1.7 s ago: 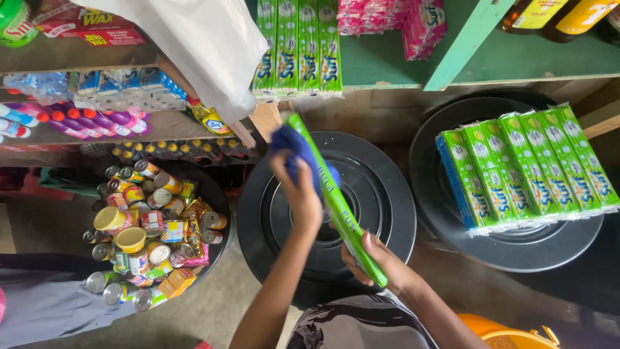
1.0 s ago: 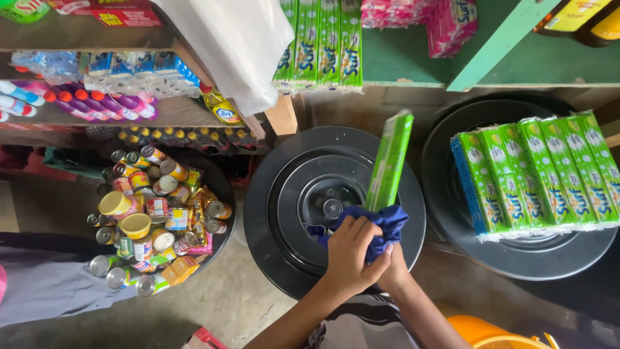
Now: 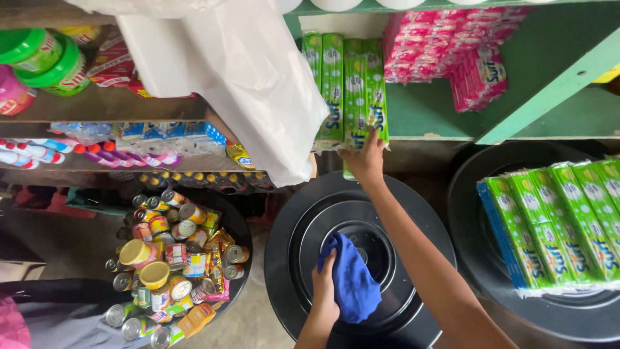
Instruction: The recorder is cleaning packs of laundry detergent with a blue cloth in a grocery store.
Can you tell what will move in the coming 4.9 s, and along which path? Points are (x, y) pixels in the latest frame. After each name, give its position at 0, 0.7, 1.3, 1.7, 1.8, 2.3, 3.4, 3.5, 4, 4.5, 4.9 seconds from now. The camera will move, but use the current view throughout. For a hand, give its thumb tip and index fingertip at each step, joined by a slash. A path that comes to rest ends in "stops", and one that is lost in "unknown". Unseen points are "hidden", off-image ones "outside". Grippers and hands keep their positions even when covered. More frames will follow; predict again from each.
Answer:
blue cloth: (353, 279) (362, 282) (370, 279) (392, 235) (424, 237) (501, 266) (480, 267) (484, 269) (540, 256) (519, 233) (497, 181)
green Surf detergent pack: (356, 111) (354, 89) stops
green Surf detergent pack: (539, 228) (539, 228) (539, 228) (539, 228) (539, 228) (539, 228) (506, 218) (503, 217) (488, 211) (496, 225) (498, 240)
left hand: (333, 250)/(340, 256) (342, 251)/(340, 258) (353, 249)/(357, 254) (375, 221)/(368, 220) (401, 224)/(387, 219) (504, 269)/(489, 255) (483, 267)/(462, 259) (488, 268)/(468, 260) (536, 273)/(531, 253) (504, 246)/(515, 233) (495, 203)/(499, 184)
right hand: (342, 156)/(373, 131) (355, 146)/(361, 120) (367, 158)/(371, 137) (428, 231)/(412, 231) (457, 237)/(432, 239) (535, 265)/(512, 258) (495, 261)/(529, 249) (494, 262)/(530, 250) (504, 271)/(497, 262) (512, 284)/(500, 276) (520, 294)/(505, 286)

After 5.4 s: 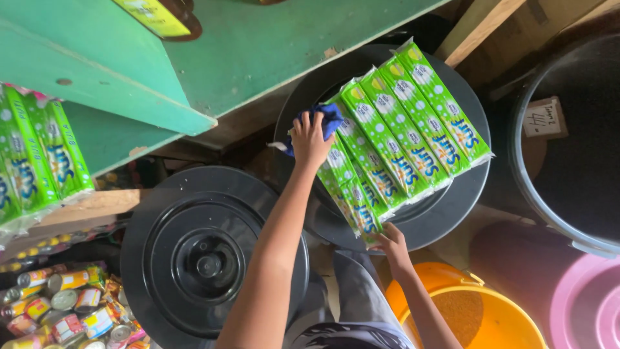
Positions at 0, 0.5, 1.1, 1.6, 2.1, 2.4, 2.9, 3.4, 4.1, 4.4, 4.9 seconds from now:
blue cloth: (325, 120) (286, 159) (290, 204) (279, 149) (320, 270) (262, 281) (185, 296) (189, 283) (206, 277) (216, 282) (216, 268)
green Surf detergent pack: (349, 186) (345, 169) (346, 166) (338, 204) (263, 218) (204, 225) (147, 163) (128, 105) (133, 107) (124, 102) (63, 120)
left hand: (335, 137)/(324, 122) (287, 151)/(278, 145) (281, 197)/(279, 194) (291, 161)/(273, 147) (322, 287)/(316, 268) (268, 305)/(258, 291) (173, 294)/(182, 274) (162, 278)/(185, 263) (179, 272)/(202, 262) (189, 274)/(212, 263) (187, 263)/(211, 254)
right hand: (374, 231)/(372, 225) (344, 207)/(368, 178) (340, 165)/(355, 155) (345, 176)/(321, 188) (283, 198)/(263, 201) (212, 201)/(190, 202) (114, 143)/(112, 114) (106, 97)/(94, 64) (103, 90)/(96, 58) (104, 76)/(106, 54) (130, 177)/(115, 131)

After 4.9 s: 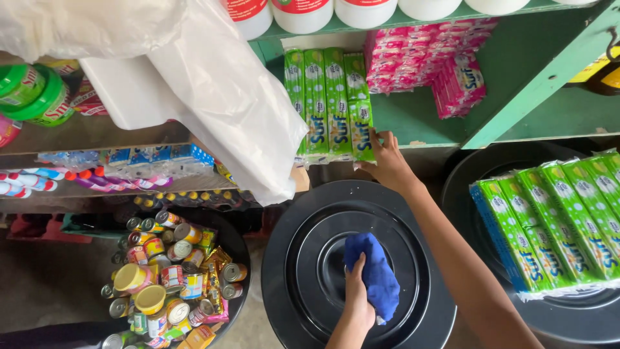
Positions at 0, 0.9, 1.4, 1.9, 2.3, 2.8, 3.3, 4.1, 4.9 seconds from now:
blue cloth: (374, 273) (384, 245) (518, 286) (490, 279) (481, 281) (514, 293) (592, 296) (531, 268) (489, 230)
green Surf detergent pack: (535, 233) (535, 233) (535, 233) (535, 233) (532, 226) (608, 260) outside (589, 245) (564, 289)
left hand: (360, 256)/(358, 261) (380, 238)/(384, 236) (511, 274)/(498, 265) (477, 267)/(480, 265) (467, 266)/(470, 265) (508, 271)/(518, 277) (583, 284)/(574, 282) (552, 265)/(528, 256) (538, 248)/(531, 229)
right hand: (357, 164)/(373, 128) (444, 232)/(438, 227) (544, 274)/(529, 270) (522, 274)/(527, 287) (527, 278)/(526, 283) (580, 317)/(579, 321) (592, 313)/(566, 301) (563, 229)/(532, 213) (514, 260)/(489, 256)

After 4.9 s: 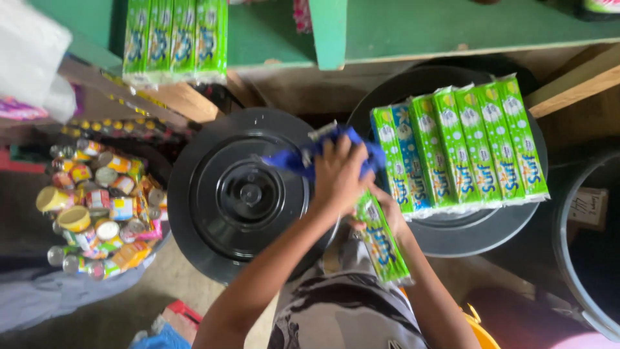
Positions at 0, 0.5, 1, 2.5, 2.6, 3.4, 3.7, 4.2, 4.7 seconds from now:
blue cloth: (325, 157) (320, 211) (230, 229) (227, 167) (228, 177) (181, 139) (184, 135) (195, 120) (193, 120)
green Surf detergent pack: (366, 213) (301, 182) (241, 174) (241, 194) (230, 187) (181, 57) (192, 52) (182, 34) (172, 27)
left hand: (372, 175)/(364, 156) (358, 244)/(350, 224) (251, 240)/(225, 220) (213, 153)/(213, 145) (207, 166)/(216, 160) (162, 114)/(172, 119) (157, 108)/(163, 105) (164, 95)/(164, 90) (162, 94)/(165, 94)
right hand: (370, 188)/(350, 185) (318, 165)/(291, 169) (251, 161)/(248, 147) (245, 166)/(237, 175) (229, 160)/(226, 151) (159, 16)/(182, 14) (188, 23)/(193, 20) (167, 6)/outside (163, 13)/outside

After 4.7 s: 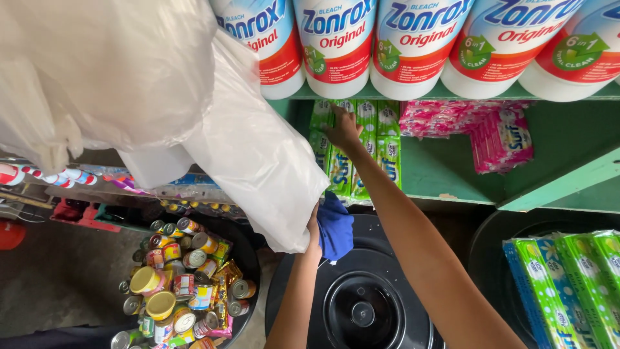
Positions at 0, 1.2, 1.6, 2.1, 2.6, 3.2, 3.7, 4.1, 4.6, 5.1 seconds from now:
blue cloth: (334, 227) (337, 279) (335, 287) (419, 274) (457, 306) (449, 336) (480, 328) outside (477, 322) (478, 303)
green Surf detergent pack: (322, 141) (317, 136) (315, 131) (315, 131) (311, 135) (317, 126) (315, 133) stops
green Surf detergent pack: (544, 291) (544, 291) (544, 291) (544, 291) (544, 291) (544, 291) (544, 291) (544, 291) (509, 277) (529, 344)
left hand: (316, 201)/(308, 197) (327, 252)/(323, 250) (321, 259)/(317, 258) (401, 242)/(393, 232) (321, 119)/(296, 108) (334, 120)/(315, 124) (433, 218)/(410, 182) outside/(506, 326) (481, 322)/(467, 300) (491, 313)/(466, 287)
right hand: (322, 130)/(333, 104) (310, 198)/(324, 142) (314, 214)/(329, 168) (408, 283)/(406, 264) (461, 313)/(456, 301) (452, 340)/(451, 332) (483, 337)/(480, 323) (505, 336)/(503, 328) (512, 322)/(542, 307) outside/(511, 348)

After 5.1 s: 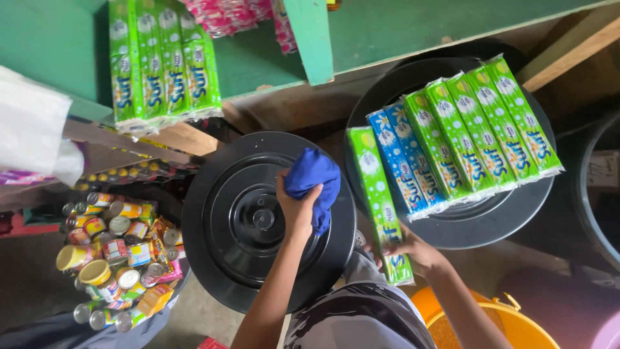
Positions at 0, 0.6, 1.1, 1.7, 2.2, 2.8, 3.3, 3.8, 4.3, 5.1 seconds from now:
blue cloth: (314, 184) (250, 160) (170, 171) (119, 187) (117, 221) (206, 222) (184, 233) (235, 235) (220, 265) (260, 274)
green Surf detergent pack: (381, 206) (316, 225) (262, 238) (249, 240) (263, 209) (260, 175) (268, 215) stops
left hand: (322, 189)/(305, 175) (291, 173)/(280, 169) (208, 174)/(181, 174) (70, 167)/(88, 146) (84, 214)/(63, 187) (198, 224)/(164, 196) (199, 245)/(157, 243) (209, 242)/(208, 225) (239, 296)/(208, 243) (265, 286)/(268, 269)
right hand: (382, 244)/(374, 213) (357, 210)/(316, 238) (299, 231)/(271, 257) (245, 274)/(249, 234) (253, 227)/(252, 219) (274, 202)/(259, 200) (265, 224)/(250, 217) (259, 236)/(243, 226) (272, 226)/(256, 234) (303, 211)/(253, 234)

